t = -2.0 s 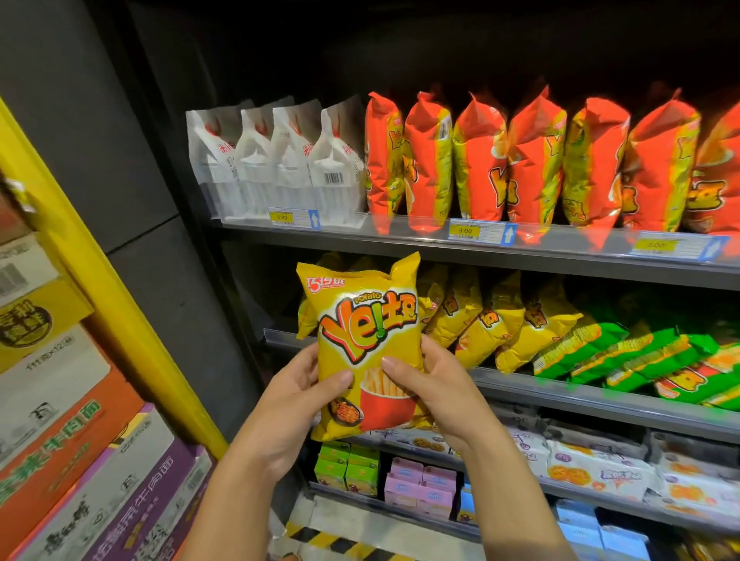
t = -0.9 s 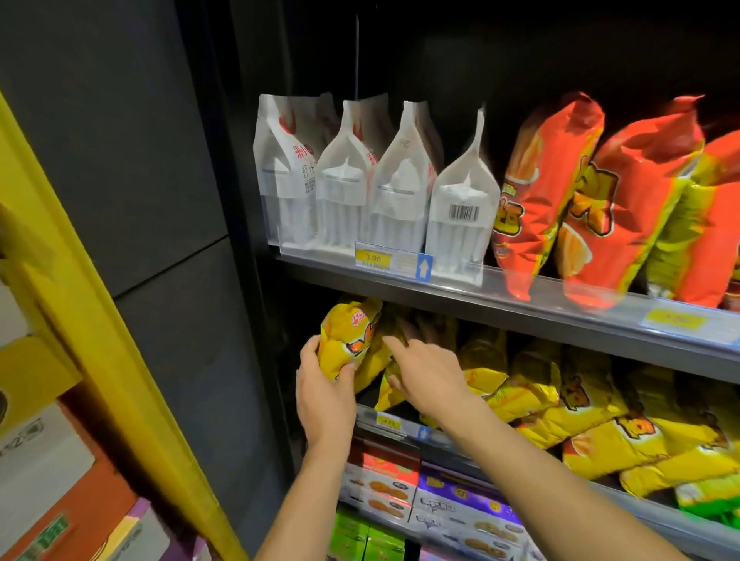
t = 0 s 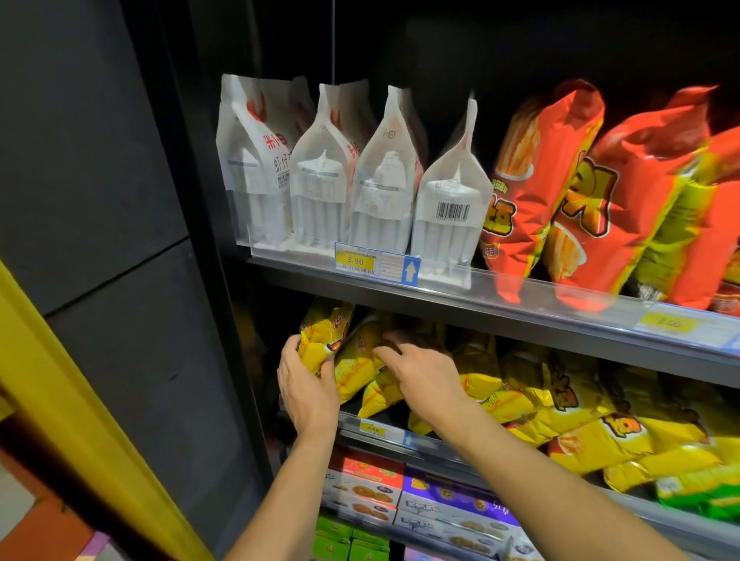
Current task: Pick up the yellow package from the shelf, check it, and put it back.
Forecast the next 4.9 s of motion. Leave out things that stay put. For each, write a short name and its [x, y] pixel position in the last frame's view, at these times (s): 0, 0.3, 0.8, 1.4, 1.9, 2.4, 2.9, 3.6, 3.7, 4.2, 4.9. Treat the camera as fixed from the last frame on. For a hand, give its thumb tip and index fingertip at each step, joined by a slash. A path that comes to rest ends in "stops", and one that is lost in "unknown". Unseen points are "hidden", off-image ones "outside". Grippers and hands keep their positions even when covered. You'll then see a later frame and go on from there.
yellow potato snack bag: [324, 335] [314, 333] [306, 335] [306, 348] stops
yellow potato snack bag: [361, 359] [366, 364] [376, 358] [409, 390] [498, 453] outside outside outside outside outside outside
left hand: [330, 356]/[297, 335] [327, 353]/[290, 339] [326, 358]/[284, 353] [402, 444]/[370, 380] [474, 508]/[435, 435] outside/[651, 536] outside/[665, 518] [618, 538]/[605, 535] [698, 559]/[596, 510] outside/[636, 507] outside/[642, 557]
right hand: [403, 374]/[378, 349] [407, 389]/[387, 360] [421, 387]/[399, 359] [451, 409]/[434, 391] [558, 477]/[557, 418] [706, 527]/[593, 483] outside/[588, 517] outside/[687, 506] outside/[678, 509] outside outside

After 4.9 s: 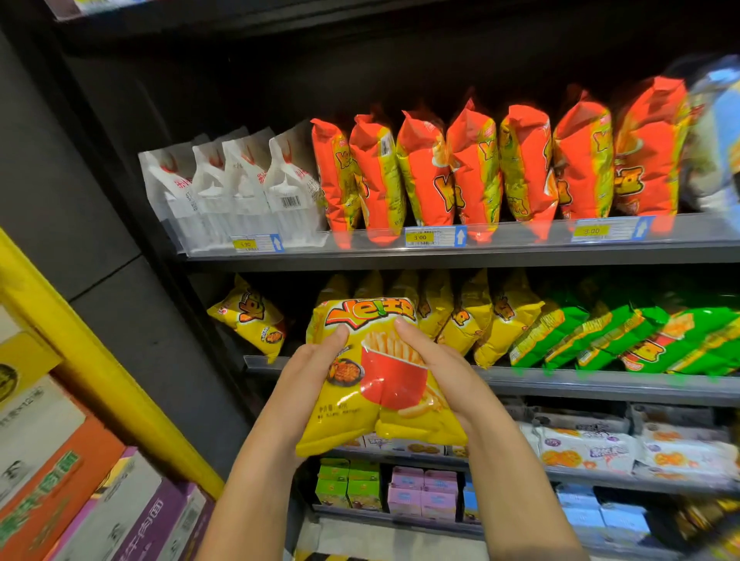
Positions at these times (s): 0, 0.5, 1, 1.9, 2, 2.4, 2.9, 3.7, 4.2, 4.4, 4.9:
yellow potato snack bag: [376, 372] [378, 373] [367, 362] [355, 354] [349, 348] [347, 340] [363, 347] [351, 374] [305, 361] [264, 350] [263, 310]
left hand: [347, 330]/[356, 343] [352, 335]/[346, 340] [365, 329]/[349, 307] [337, 362]/[326, 328] [339, 366]/[333, 335] [330, 360]/[321, 333] [355, 384]/[333, 337] [333, 353]/[343, 358] [296, 379]/[288, 357] [268, 364]/[247, 348] [274, 321]/[246, 312]
right hand: [395, 326]/[378, 342] [395, 328]/[375, 342] [363, 334]/[373, 321] [359, 355]/[371, 334] [346, 363]/[372, 327] [353, 363]/[376, 314] [387, 379]/[390, 330] [373, 354]/[363, 357] [336, 364]/[343, 341] [318, 358]/[333, 319] [310, 330]/[332, 308]

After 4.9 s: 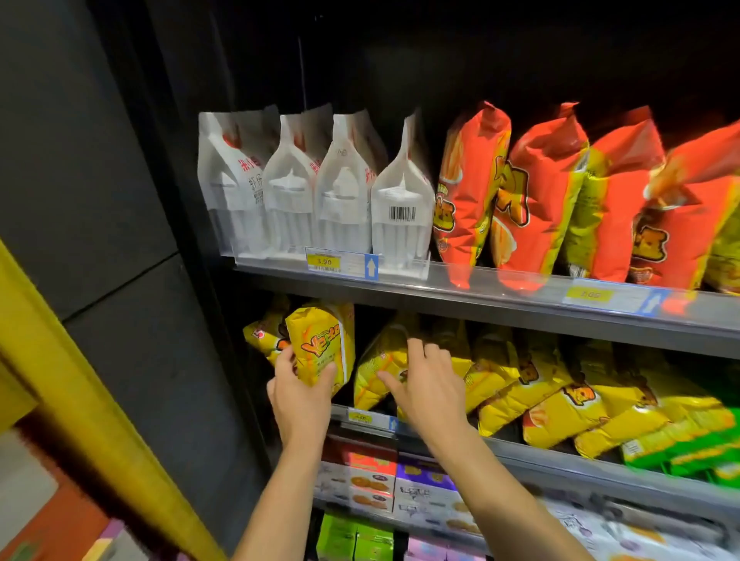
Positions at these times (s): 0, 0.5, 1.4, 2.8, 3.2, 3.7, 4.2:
yellow potato snack bag: [320, 345] [333, 335] [325, 346] [341, 358] stops
yellow potato snack bag: [382, 364] [382, 364] [401, 377] [551, 479] [583, 487] [610, 516] [584, 502]
left hand: [333, 362]/[295, 343] [345, 352]/[310, 336] [338, 365]/[289, 366] [615, 466]/[530, 416] [493, 402]/[530, 425] [655, 438]/[657, 450] [609, 428]/[604, 450]
right hand: [379, 381]/[408, 354] [400, 369]/[408, 353] [430, 367]/[435, 347] [665, 509]/[582, 425] [707, 487]/[604, 448] [706, 500]/[633, 464] outside/[651, 463]

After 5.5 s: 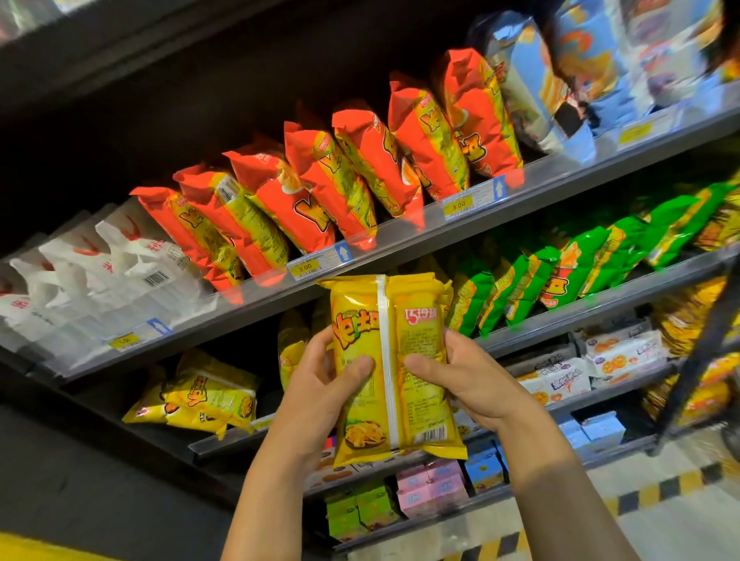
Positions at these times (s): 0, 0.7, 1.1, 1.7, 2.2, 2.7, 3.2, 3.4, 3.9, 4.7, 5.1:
yellow potato snack bag: [390, 368] [378, 382] [361, 380] [326, 390] [333, 381] [333, 381] [337, 403] [341, 403] [332, 391] [323, 397] [290, 423]
left hand: [378, 360]/[357, 328] [352, 345]/[346, 339] [365, 353]/[347, 330] [333, 381]/[315, 364] [329, 416]/[317, 371] [331, 410]/[319, 370] [315, 384]/[331, 382] [316, 383]/[327, 380] [317, 376]/[329, 365] [305, 379]/[307, 368] [270, 413]/[293, 403]
right hand: [392, 369]/[395, 335] [392, 334]/[371, 339] [351, 347]/[364, 328] [358, 371]/[366, 339] [356, 404]/[360, 355] [362, 406]/[362, 353] [358, 343]/[351, 361] [366, 351]/[348, 363] [342, 358]/[339, 356] [324, 381]/[330, 367] [301, 403]/[299, 394]

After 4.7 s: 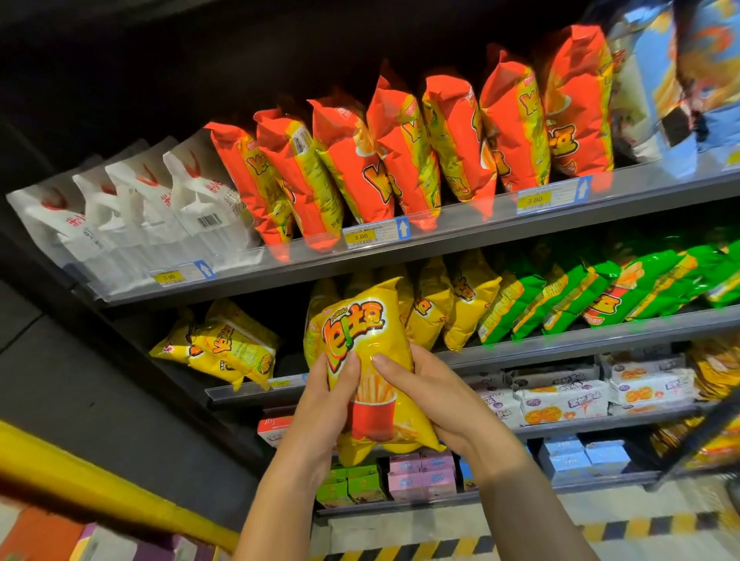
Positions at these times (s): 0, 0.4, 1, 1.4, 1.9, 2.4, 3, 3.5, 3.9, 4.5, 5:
yellow potato snack bag: [371, 370] [329, 390] [230, 347] [251, 330] [256, 327] [259, 333] [251, 331] [265, 342] stops
yellow potato snack bag: [319, 318] [319, 318] [319, 318] [309, 328] [311, 324] [316, 323] [334, 335] [390, 396] [397, 379] [439, 381] [381, 410]
left hand: [352, 349]/[347, 338] [304, 375]/[325, 370] [248, 350]/[221, 348] [273, 334]/[237, 334] [275, 326]/[240, 331] [280, 335]/[249, 346] [291, 337]/[254, 340] [389, 386]/[364, 358] [395, 360]/[376, 346] [342, 324]/[387, 337] [328, 348]/[367, 359]
right hand: [370, 355]/[370, 342] [338, 371]/[332, 363] [293, 323]/[343, 303] [304, 321]/[336, 319] [309, 316]/[342, 305] [314, 312]/[346, 302] [333, 320]/[362, 308] [407, 354]/[402, 339] [405, 347]/[398, 332] [472, 338]/[436, 346] [435, 321]/[391, 347]

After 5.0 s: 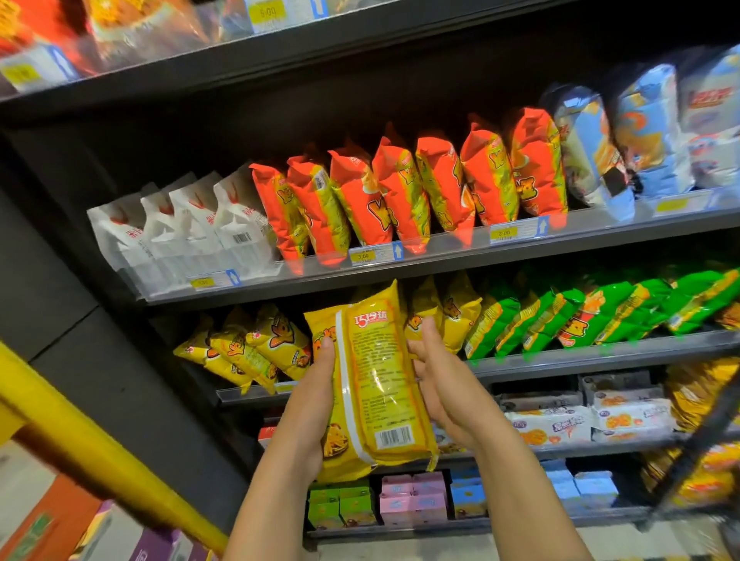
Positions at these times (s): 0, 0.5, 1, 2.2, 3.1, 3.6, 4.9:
yellow potato snack bag: [370, 384] [344, 397] [366, 378] [368, 395] [340, 372] [360, 372] [381, 351]
left hand: [332, 331]/[361, 346] [297, 350]/[336, 361] [352, 377]/[346, 348] [344, 354]/[350, 354] [368, 358]/[332, 334] [354, 364]/[351, 350] [355, 357]/[354, 340]
right hand: [413, 314]/[381, 340] [382, 336]/[352, 357] [382, 409]/[378, 359] [386, 346]/[362, 359] [386, 343]/[370, 336] [388, 363]/[372, 354] [395, 355]/[390, 338]

